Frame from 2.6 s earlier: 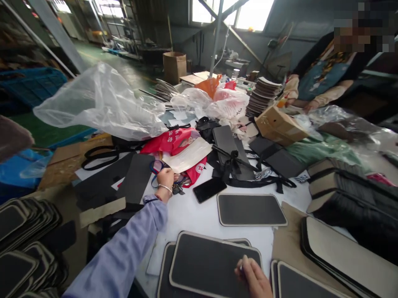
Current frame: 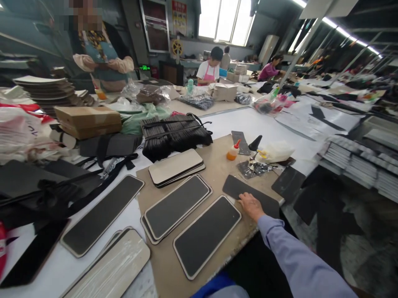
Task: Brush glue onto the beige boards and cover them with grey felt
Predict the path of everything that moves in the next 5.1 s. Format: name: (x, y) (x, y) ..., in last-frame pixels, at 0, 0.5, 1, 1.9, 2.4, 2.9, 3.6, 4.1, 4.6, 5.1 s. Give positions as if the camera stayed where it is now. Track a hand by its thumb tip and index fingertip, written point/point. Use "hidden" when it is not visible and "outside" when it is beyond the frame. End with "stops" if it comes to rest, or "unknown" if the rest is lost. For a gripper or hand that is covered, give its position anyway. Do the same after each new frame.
dark grey felt sheet with a white speck: (251, 195) (224, 193) outside outside outside outside outside outside (94, 294) (91, 297)
right hand: (240, 201)/(240, 202) (232, 195)/(234, 201) (151, 292)/(161, 285) (109, 273)/(108, 268) (123, 269)/(142, 232) unknown

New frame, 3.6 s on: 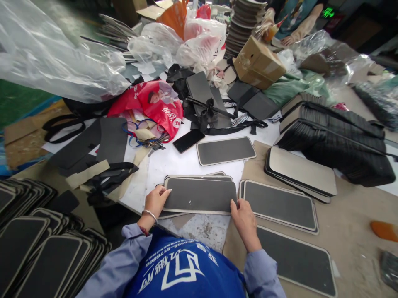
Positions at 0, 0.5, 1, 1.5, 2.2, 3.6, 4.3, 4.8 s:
left hand: (170, 190)/(168, 196) (170, 190)/(168, 195) (169, 190)/(166, 195) (168, 191)/(166, 195) (169, 190)/(166, 195) (168, 192)/(165, 190) (166, 189)/(162, 183) (207, 191)/(205, 176)
right hand: (234, 202)/(235, 208) (234, 204)/(235, 210) (232, 202)/(235, 209) (231, 202)/(235, 208) (231, 203)/(235, 209) (234, 208)/(237, 214) (227, 195)/(231, 200) (233, 187)/(236, 190)

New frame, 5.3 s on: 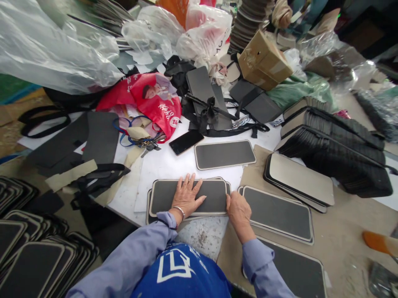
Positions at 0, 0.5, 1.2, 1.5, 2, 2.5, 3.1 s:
grey felt-covered board with beige rim: (292, 269) (292, 269) (292, 269) (292, 269) (292, 269) (290, 282) (279, 222)
right hand: (229, 196)/(232, 200) (230, 196)/(228, 190) unknown

